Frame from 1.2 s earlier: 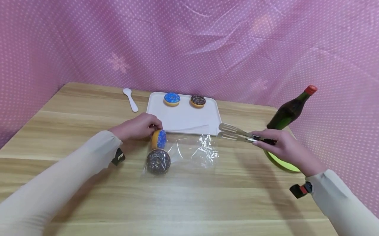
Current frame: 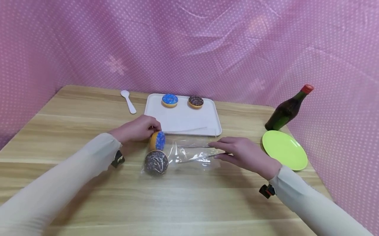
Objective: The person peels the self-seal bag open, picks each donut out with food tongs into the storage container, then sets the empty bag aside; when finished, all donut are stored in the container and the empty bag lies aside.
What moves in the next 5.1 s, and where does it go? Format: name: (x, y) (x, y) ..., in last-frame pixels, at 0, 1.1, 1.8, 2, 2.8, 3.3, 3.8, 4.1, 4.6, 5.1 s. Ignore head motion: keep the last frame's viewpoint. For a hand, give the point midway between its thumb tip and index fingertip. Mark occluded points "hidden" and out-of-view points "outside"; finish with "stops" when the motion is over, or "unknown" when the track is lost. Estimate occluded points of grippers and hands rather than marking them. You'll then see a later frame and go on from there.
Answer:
metal food tongs: (203, 151) (186, 155) (184, 156) (184, 156) (189, 156) (195, 154) (206, 156) (208, 160) (202, 161) (194, 160)
chocolate sprinkled donut: (156, 163) (156, 163) (153, 163) (154, 163) (160, 160) (164, 158) (165, 163) stops
right hand: (210, 152) (195, 153) (195, 153) (197, 153) (204, 153) (210, 155) (215, 156) (213, 160) (209, 166) (204, 163)

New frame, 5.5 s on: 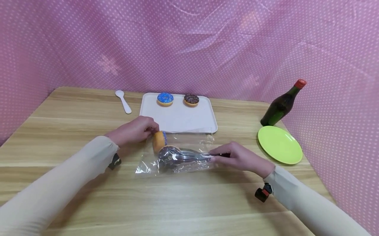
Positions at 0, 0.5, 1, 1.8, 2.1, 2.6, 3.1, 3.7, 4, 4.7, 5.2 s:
metal food tongs: (198, 156) (229, 152) (248, 135) (205, 121) (196, 123) (195, 124) (195, 122) (210, 119) (231, 125) (246, 153) (224, 154)
chocolate sprinkled donut: (169, 157) (195, 144) (218, 118) (178, 109) (167, 114) stops
right hand: (207, 158) (231, 154) (247, 139) (204, 124) (196, 126) (194, 127) (193, 126) (210, 123) (229, 129) (242, 153) (221, 155)

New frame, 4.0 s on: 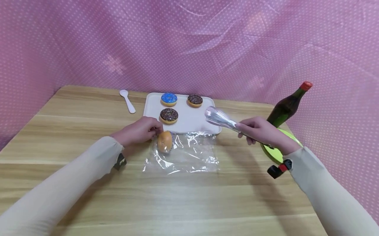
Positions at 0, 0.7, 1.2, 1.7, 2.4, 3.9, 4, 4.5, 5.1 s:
metal food tongs: (236, 127) (250, 155) (228, 156) (207, 155) (199, 151) (224, 158) (228, 159) (252, 152) (240, 127)
blue frosted donut: (165, 142) (165, 142) (165, 142) (165, 142) (164, 144) (188, 148) (191, 147) (215, 135) (210, 114)
right hand: (234, 131) (246, 155) (225, 156) (206, 157) (201, 157) (226, 162) (229, 162) (252, 154) (239, 132)

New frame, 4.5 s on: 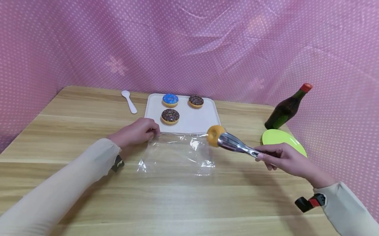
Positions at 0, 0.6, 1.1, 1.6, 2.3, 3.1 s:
metal food tongs: (252, 152) (241, 127) (226, 123) (224, 122) (233, 121) hidden
blue frosted donut: (216, 136) (211, 114) (199, 118) (199, 119) stops
right hand: (252, 154) (240, 133) (228, 128) (227, 123) (235, 124) unknown

